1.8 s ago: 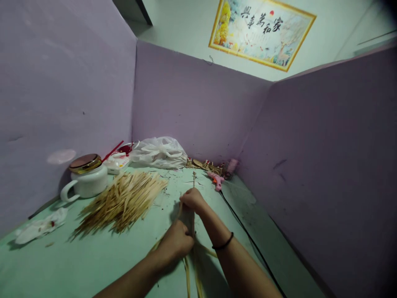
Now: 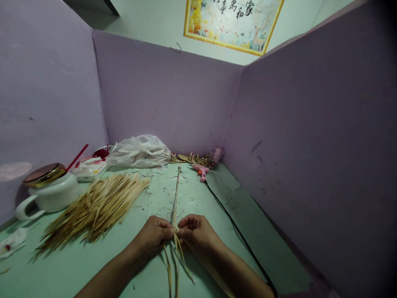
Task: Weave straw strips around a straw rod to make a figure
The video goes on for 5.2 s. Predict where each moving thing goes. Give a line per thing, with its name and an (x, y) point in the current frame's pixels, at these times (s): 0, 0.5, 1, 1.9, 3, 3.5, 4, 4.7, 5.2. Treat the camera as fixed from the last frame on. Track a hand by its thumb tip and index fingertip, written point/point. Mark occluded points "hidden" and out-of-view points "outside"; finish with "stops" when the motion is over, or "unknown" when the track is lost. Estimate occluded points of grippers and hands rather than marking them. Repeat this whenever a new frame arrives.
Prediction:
left hand: (179, 231)/(173, 238) (179, 231)/(174, 238) (175, 235)/(173, 241) (177, 232)/(174, 242) (173, 261)/(178, 242) (174, 239)/(172, 253) (170, 246)/(168, 261) (181, 235)/(176, 244) (179, 238)/(176, 243)
right hand: (177, 231)/(180, 225) (174, 234)/(176, 239) (180, 236)/(179, 240) (173, 233)/(178, 237) (177, 238)/(179, 235) (178, 239)/(179, 234) (178, 239)/(178, 233) (175, 240)/(179, 237) (181, 239)/(180, 239)

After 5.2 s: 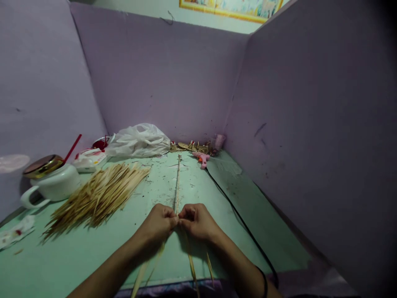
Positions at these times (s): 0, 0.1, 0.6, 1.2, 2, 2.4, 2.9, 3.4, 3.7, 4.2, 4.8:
left hand: (177, 222)/(173, 227) (176, 224)/(173, 229) (177, 225)/(175, 229) (173, 225)/(169, 234) (178, 221)/(179, 227) (172, 229)/(170, 230) (174, 227)/(172, 229) (168, 227)/(166, 235) (173, 241)/(176, 246) (172, 230)/(168, 231) (172, 229)/(170, 233)
right hand: (179, 223)/(179, 223) (181, 223)/(180, 224) (177, 238)/(175, 243) (177, 224)/(182, 226) (176, 220)/(180, 223) (182, 225)/(182, 228) (176, 221)/(178, 228) (173, 226)/(176, 228) (174, 224)/(177, 225) (175, 227)/(176, 228) (178, 230)/(176, 236)

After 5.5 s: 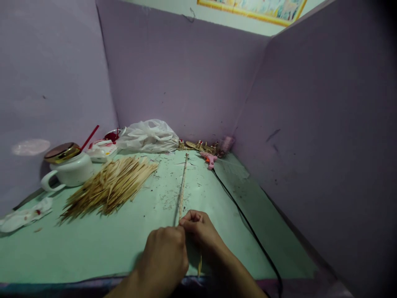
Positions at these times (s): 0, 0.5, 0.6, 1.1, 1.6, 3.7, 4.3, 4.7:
single flat straw strip: hidden hidden hidden hidden hidden (139, 181) (183, 168) (188, 231)
left hand: (179, 238)/(180, 242) (181, 224)/(181, 230) (178, 226)/(177, 231) (178, 230)/(180, 235) (176, 229)/(174, 234) unknown
right hand: (178, 222)/(185, 225) (181, 224)/(184, 223) (182, 227)/(184, 225) (181, 239)/(179, 249) (178, 227)/(180, 230) (143, 163)/(145, 167) (171, 140)/(175, 146) (189, 217)/(186, 218)

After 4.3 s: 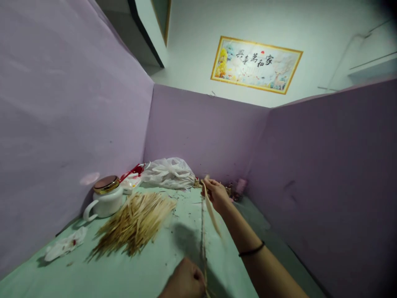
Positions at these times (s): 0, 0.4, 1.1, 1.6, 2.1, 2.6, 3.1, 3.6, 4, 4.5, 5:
braided straw rod with loose ends: hidden (209, 255) (210, 257) (211, 257) (211, 258) (213, 259) (212, 262) (213, 264) stops
single flat straw strip: (211, 211) (217, 291) outside outside outside outside outside outside outside outside outside
right hand: (201, 182)/(203, 187) (217, 272)/(212, 272) (215, 284)/(208, 289) (217, 283)/outside (215, 293)/(216, 295) (212, 282)/(217, 283) (214, 291)/(221, 293) (216, 293)/(217, 294) (216, 293)/(217, 291) stops

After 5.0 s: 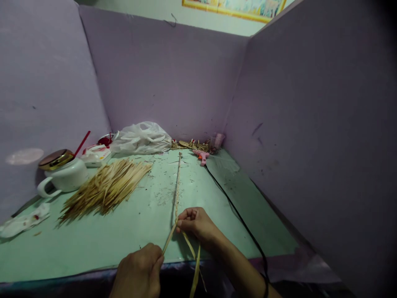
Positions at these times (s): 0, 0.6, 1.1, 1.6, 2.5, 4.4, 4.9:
braided straw rod with loose ends: (177, 207) (176, 207) (177, 207) (177, 206) (178, 207) (189, 176) (187, 177)
single flat straw strip: (166, 244) (166, 246) (163, 243) (154, 256) (152, 266) hidden hidden
left hand: (159, 255)/(158, 270) (158, 258)/(157, 274) (159, 257)/(158, 273) (173, 218)/(174, 231) (174, 229)/(174, 235) unknown
right hand: (176, 224)/(178, 222) (177, 224)/(177, 222) (177, 224)/(178, 221) (177, 221)/(180, 220) (181, 230)/(181, 238) (181, 153)/(182, 153) (175, 155)/(175, 156)

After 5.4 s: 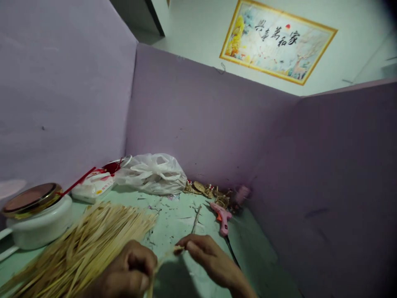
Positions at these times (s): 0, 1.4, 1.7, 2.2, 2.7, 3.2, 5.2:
braided straw rod with loose ends: (174, 251) (191, 230) (193, 230) (192, 233) (193, 236) (198, 219) (194, 214)
left hand: (148, 268)/(151, 272) (186, 221)/(184, 231) (185, 229)/(184, 236) (193, 226)/(191, 229) (190, 240)/(190, 240) (196, 223)/(195, 224) (191, 205)/(191, 208)
right hand: (190, 239)/(180, 243) (194, 227)/(196, 231) (195, 226)/(191, 232) (195, 230)/(191, 235) (199, 236)/(197, 234) (201, 214)/(200, 216) (196, 201)/(195, 207)

